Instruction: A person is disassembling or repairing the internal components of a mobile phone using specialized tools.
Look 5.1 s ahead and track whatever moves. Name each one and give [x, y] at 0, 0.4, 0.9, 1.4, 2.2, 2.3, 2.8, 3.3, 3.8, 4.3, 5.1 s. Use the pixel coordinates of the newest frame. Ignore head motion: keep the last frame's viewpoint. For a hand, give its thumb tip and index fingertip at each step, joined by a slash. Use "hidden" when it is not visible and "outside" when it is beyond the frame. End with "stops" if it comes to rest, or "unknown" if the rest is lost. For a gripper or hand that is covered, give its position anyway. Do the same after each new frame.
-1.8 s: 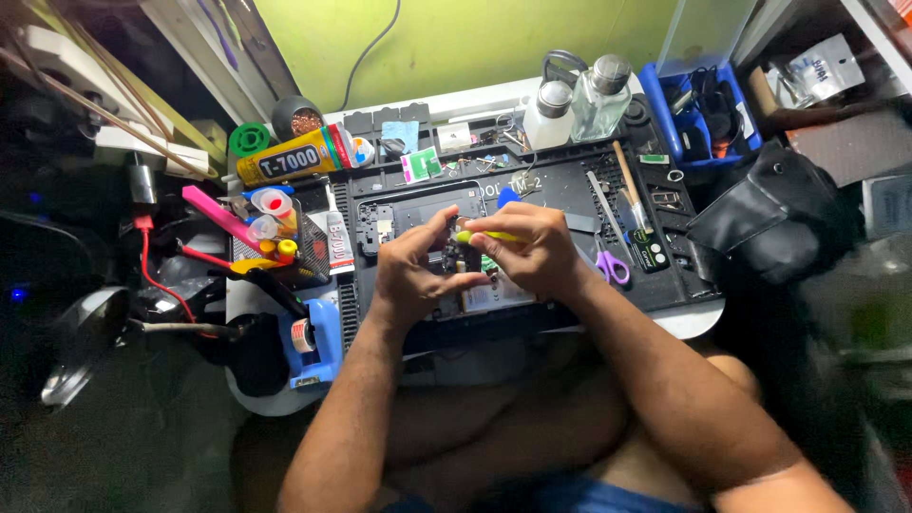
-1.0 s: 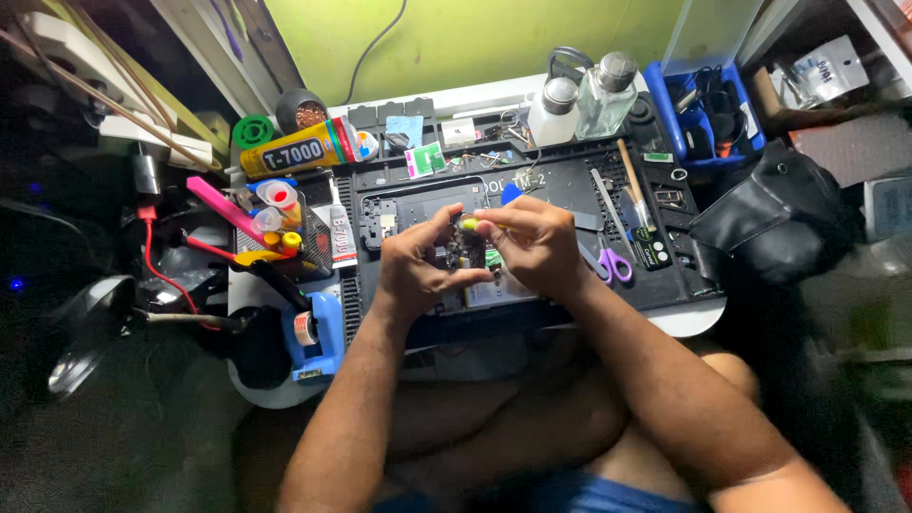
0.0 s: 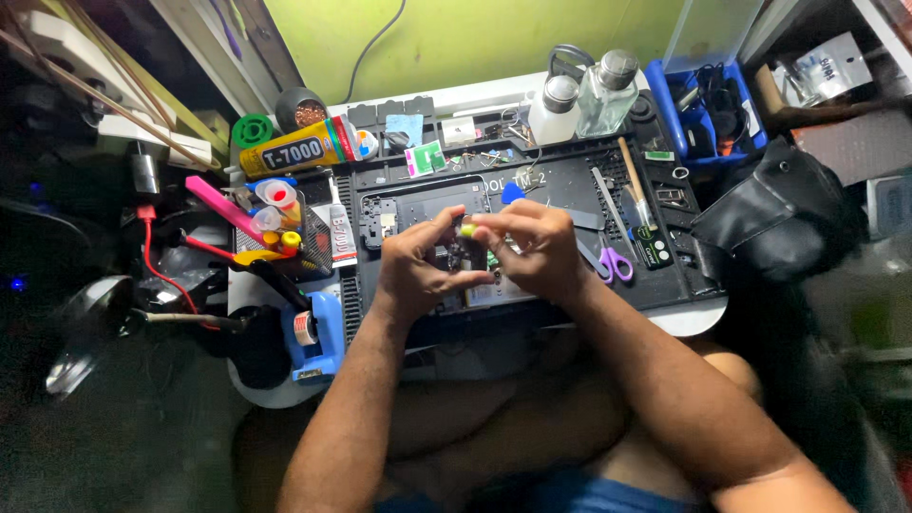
right hand: [477, 227]/[470, 219] [472, 237]/[467, 227] [482, 222]/[474, 215] [482, 225]/[472, 215] [475, 236]/[468, 226] [480, 228]/[470, 222] [480, 225]/[473, 216] [474, 237]/[467, 227] [470, 244]/[465, 237] [475, 232]/[468, 224] [474, 233]/[469, 224]

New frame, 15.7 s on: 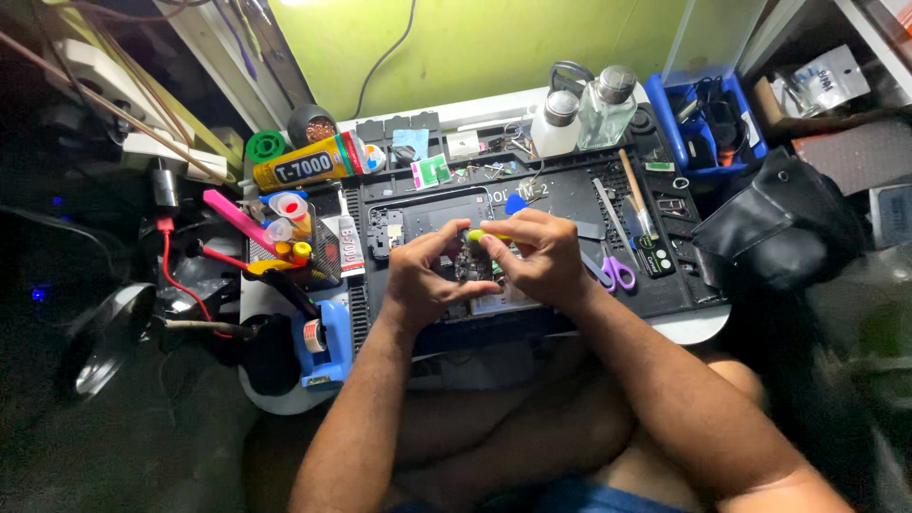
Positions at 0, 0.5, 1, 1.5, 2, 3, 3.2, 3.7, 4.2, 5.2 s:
yellow-green toothbrush: [497, 238] [494, 244] [494, 243] [494, 242] [490, 256] [494, 253] [497, 251] [499, 237] [495, 242] [531, 233]
right hand: [485, 237]/[477, 228] [481, 241]/[474, 233] [483, 241]/[475, 231] [483, 241]/[475, 231] [475, 255]/[470, 246] [480, 252]/[472, 240] [479, 249]/[473, 238] [487, 235]/[480, 226] [481, 243]/[475, 232] [505, 227]/[499, 214]

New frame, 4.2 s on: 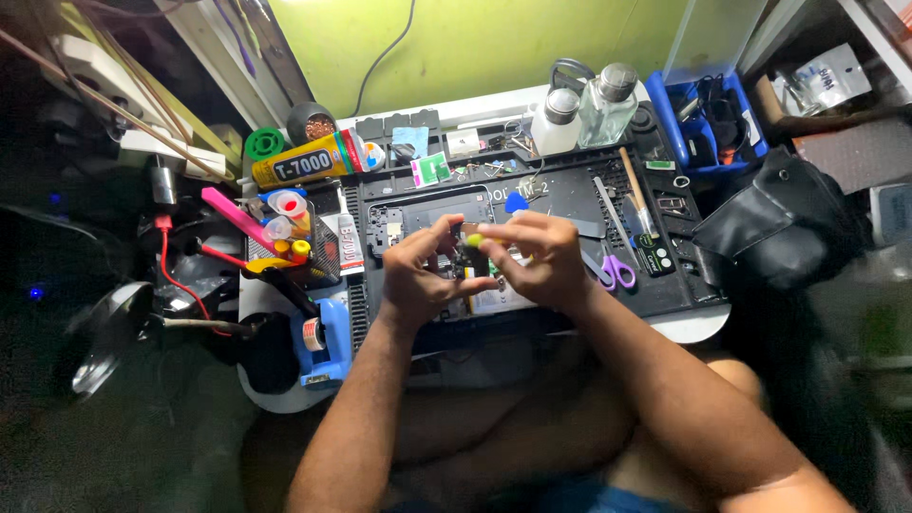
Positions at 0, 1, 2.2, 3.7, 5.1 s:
yellow-green toothbrush: [496, 241] [532, 231] [517, 239] [528, 227] [528, 230]
phone circuit board: [465, 258] [468, 256] [475, 261] [482, 256] [486, 266]
left hand: [492, 283]/[458, 216] [495, 290]/[455, 214] [503, 278]/[472, 219] [498, 273]/[475, 230] [503, 285]/[485, 245]
right hand: [481, 242]/[476, 231] [506, 226]/[500, 213] [476, 242]/[480, 238] [500, 227]/[483, 208] [489, 255]/[491, 238]

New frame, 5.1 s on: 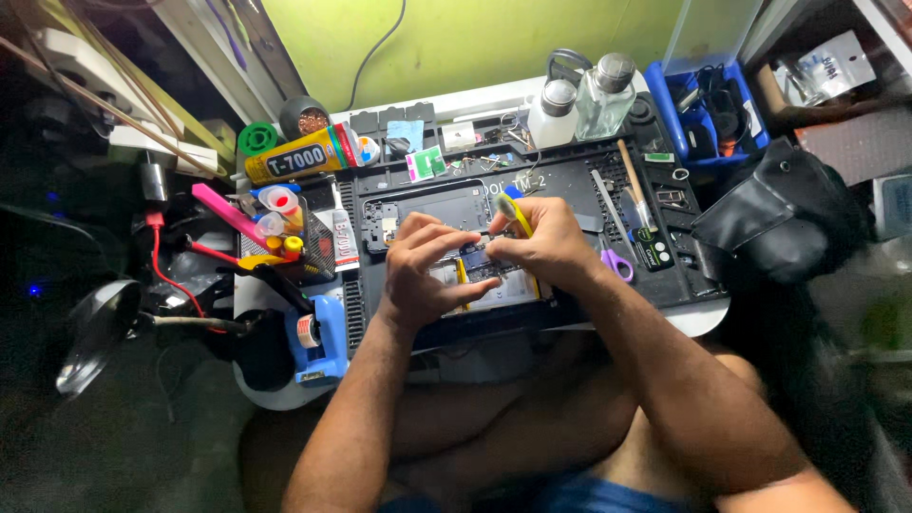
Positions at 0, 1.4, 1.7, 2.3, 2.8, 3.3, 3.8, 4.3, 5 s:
right hand: [484, 250]/[485, 233] [487, 254]/[484, 236] [493, 252]/[486, 235] [488, 252]/[483, 237] [495, 252]/[486, 237] [477, 257]/[480, 241] [488, 256]/[485, 240] [483, 242]/[479, 236] [520, 215]/[500, 197]

